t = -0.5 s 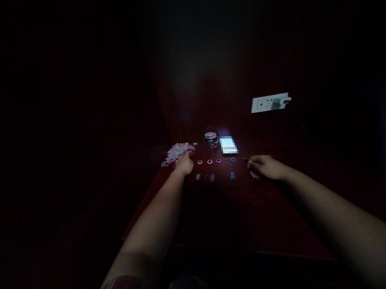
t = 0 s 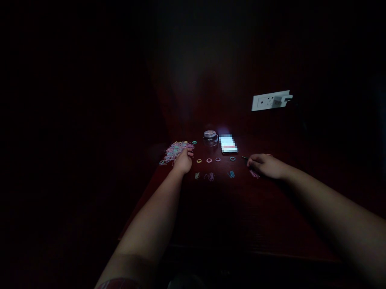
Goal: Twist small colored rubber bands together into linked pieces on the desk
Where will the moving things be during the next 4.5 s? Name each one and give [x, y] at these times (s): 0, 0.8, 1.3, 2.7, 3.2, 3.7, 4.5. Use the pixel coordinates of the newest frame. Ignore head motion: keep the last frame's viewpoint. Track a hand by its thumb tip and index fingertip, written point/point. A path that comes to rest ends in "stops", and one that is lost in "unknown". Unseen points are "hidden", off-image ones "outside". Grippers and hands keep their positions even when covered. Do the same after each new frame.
left hand: [189, 158]/[192, 150] [191, 156]/[191, 149] [192, 153]/[193, 149] [231, 159]/[231, 157] [231, 159]/[231, 156] [235, 163]/[235, 157] [230, 159]/[230, 160]
right hand: [248, 163]/[250, 168] [248, 163]/[249, 168] [248, 163]/[249, 168] [240, 160]/[238, 159] stops

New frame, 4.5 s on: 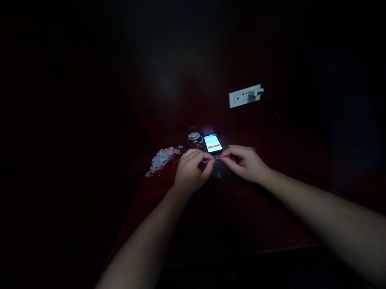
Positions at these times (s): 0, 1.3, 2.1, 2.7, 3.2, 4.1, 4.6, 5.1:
purple rubber band: [217, 159] [200, 179] [201, 182] [200, 181] [200, 180] hidden hidden hidden
left hand: [213, 161]/[213, 162] [188, 179]/[204, 176] [198, 181]/[203, 182] [195, 183]/[205, 182] [197, 183]/[205, 182] [161, 174]/[157, 174] [165, 166]/[162, 168] [160, 167]/[162, 165]

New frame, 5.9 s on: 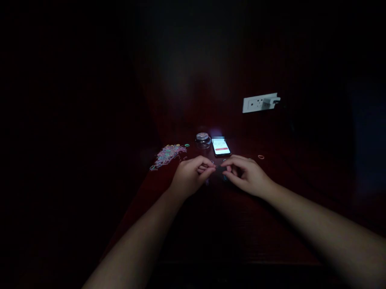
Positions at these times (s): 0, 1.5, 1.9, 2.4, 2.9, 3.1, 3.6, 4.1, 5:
lilac rubber band: [217, 167] [219, 168] [219, 169] [219, 169] [208, 180] [205, 179] stops
left hand: [214, 169]/[212, 168] [216, 171]/[216, 168] [215, 171]/[216, 169] [214, 171]/[215, 169] [204, 178]/[206, 178] [202, 180]/[204, 181] [202, 178]/[202, 178] stops
right hand: [225, 173]/[221, 169] [225, 171]/[223, 171] [226, 170]/[224, 171] [226, 170]/[224, 171] [229, 167]/[227, 167] [230, 167]/[227, 167] [230, 167]/[228, 168] [230, 167]/[228, 168] [228, 170]/[225, 170]

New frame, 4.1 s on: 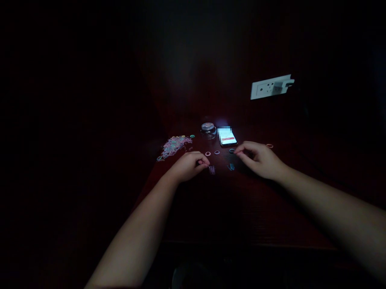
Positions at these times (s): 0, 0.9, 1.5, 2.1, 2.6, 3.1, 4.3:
left hand: [207, 165]/[209, 165] [208, 166]/[211, 166] [210, 165]/[214, 165] [210, 171]/[216, 171] [201, 167]/[217, 167] [194, 160]/[206, 159] [188, 153]/[191, 150]

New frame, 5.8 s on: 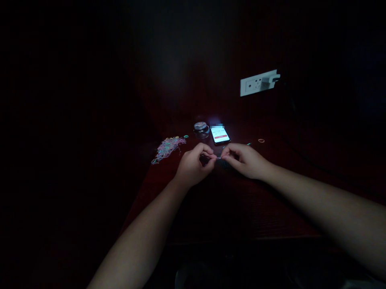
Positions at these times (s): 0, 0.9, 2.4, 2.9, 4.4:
purple rubber band: [219, 158] [219, 159] [210, 162] [218, 161] [208, 165]
left hand: [214, 159]/[213, 155] [215, 159]/[213, 156] [208, 160]/[207, 157] [218, 160]/[214, 157] [206, 163]/[209, 163]

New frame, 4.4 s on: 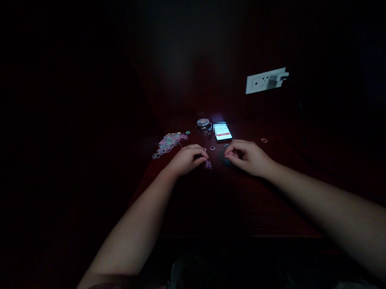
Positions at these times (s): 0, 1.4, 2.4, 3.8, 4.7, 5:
purple rubber band: [209, 162] [208, 166] [208, 165] [211, 166] [211, 152] [220, 154]
left hand: [207, 159]/[210, 160] [205, 164]/[210, 167] [211, 170]/[214, 163] [209, 160]/[212, 161] [212, 153]/[211, 147] [219, 157]/[216, 145]
right hand: [226, 157]/[226, 158] [250, 142]/[250, 145] [245, 150]/[247, 153] [243, 150]/[247, 154] [234, 149]/[235, 149] [221, 154]/[219, 152]

